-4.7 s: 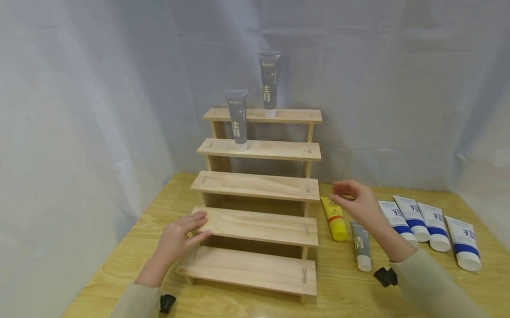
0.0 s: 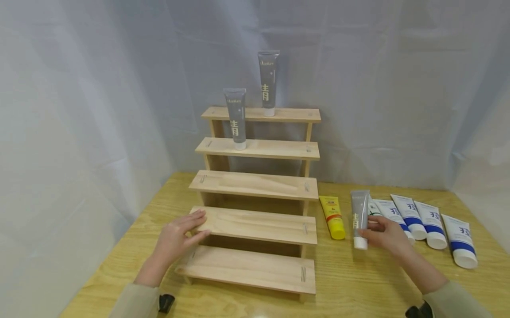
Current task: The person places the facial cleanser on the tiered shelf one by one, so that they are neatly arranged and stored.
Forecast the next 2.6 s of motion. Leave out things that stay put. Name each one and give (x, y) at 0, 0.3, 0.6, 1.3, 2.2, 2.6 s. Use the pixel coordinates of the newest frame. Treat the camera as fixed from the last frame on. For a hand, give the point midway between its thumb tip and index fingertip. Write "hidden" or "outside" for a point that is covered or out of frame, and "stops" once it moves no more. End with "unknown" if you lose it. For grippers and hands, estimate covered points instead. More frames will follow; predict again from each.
gray tube with white cap: hidden (362, 205) (362, 192) (349, 160) (318, 123) hidden

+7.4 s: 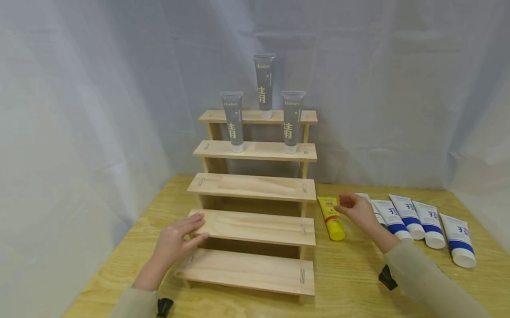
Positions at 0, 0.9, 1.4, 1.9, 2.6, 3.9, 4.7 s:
yellow tube: (331, 218) (331, 218) (330, 218) (328, 216) (333, 214) (345, 187) (329, 179)

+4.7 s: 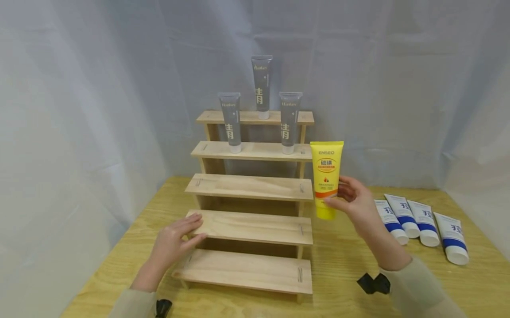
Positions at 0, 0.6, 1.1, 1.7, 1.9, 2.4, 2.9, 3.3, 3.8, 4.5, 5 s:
yellow tube: (326, 179) (300, 174) (275, 169) (248, 164) (242, 162) (234, 159) (229, 159) stops
right hand: (320, 187) (294, 182) (267, 177) (240, 172) (235, 170) (228, 166) (223, 166) (222, 165) (223, 167) (244, 171) (275, 176)

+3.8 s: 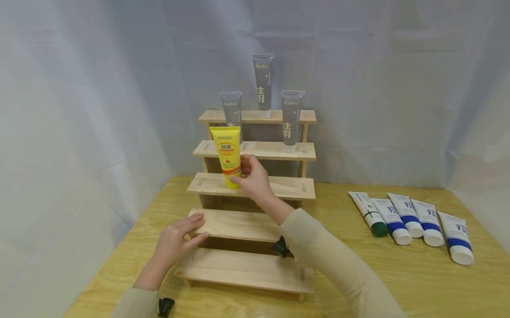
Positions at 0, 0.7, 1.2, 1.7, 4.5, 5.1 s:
right hand: (225, 166) (246, 171) (277, 176) (305, 183) (355, 214) (355, 215)

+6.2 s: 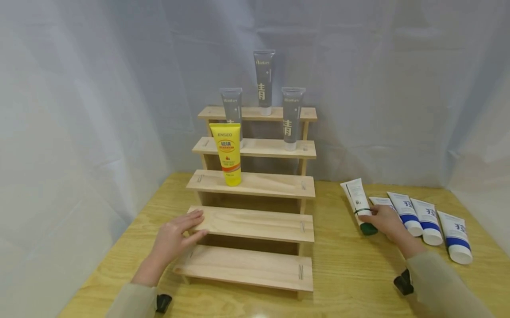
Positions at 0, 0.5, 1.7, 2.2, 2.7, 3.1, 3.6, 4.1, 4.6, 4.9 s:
white tube with green cap: (359, 205) hidden (333, 170) (319, 161) (302, 156) (295, 154) (290, 154) stops

